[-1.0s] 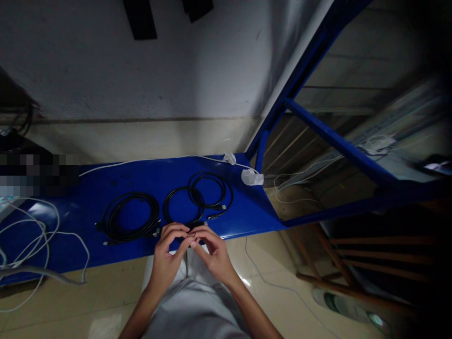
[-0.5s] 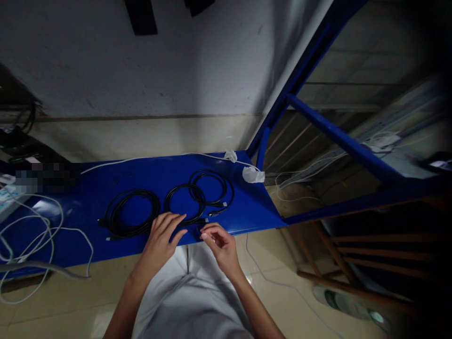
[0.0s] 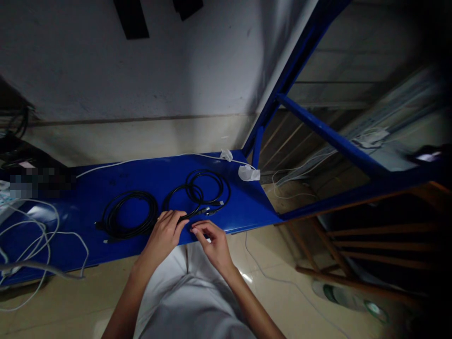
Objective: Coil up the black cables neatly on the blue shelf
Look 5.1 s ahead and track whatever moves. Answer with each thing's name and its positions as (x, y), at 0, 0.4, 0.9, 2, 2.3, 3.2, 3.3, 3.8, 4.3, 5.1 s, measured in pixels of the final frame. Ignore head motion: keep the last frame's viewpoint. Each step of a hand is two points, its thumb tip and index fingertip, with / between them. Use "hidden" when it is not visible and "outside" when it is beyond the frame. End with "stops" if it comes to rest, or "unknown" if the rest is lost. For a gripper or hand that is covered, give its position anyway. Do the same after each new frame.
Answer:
left hand: (186, 221)/(187, 218) (188, 224)/(189, 221) (188, 222)/(194, 222) (190, 222)/(192, 224) (189, 219)/(190, 224) (187, 227)/(190, 223) stops
right hand: (195, 229)/(192, 231) (196, 228)/(194, 228) (195, 229)/(193, 228) (194, 232)/(192, 230) (195, 232)/(192, 227) (196, 225)/(194, 223) (197, 225)/(194, 223) (201, 223)/(196, 222) (200, 224)/(195, 223) (194, 223)/(192, 224)

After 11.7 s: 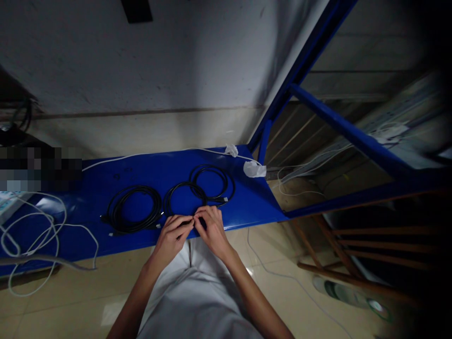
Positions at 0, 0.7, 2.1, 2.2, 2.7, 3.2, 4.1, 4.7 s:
left hand: (190, 228)/(198, 223) (185, 230)/(199, 222) (133, 175)/(134, 176) (139, 171)/(140, 171) (183, 170)/(184, 172) (183, 172)/(183, 171) stops
right hand: (196, 218)/(195, 219) (198, 226)/(190, 218) (190, 188)/(188, 176) (186, 188)/(185, 178) (187, 179)/(188, 179) (188, 171)/(185, 173) (184, 182)/(185, 180) (184, 182)/(186, 180)

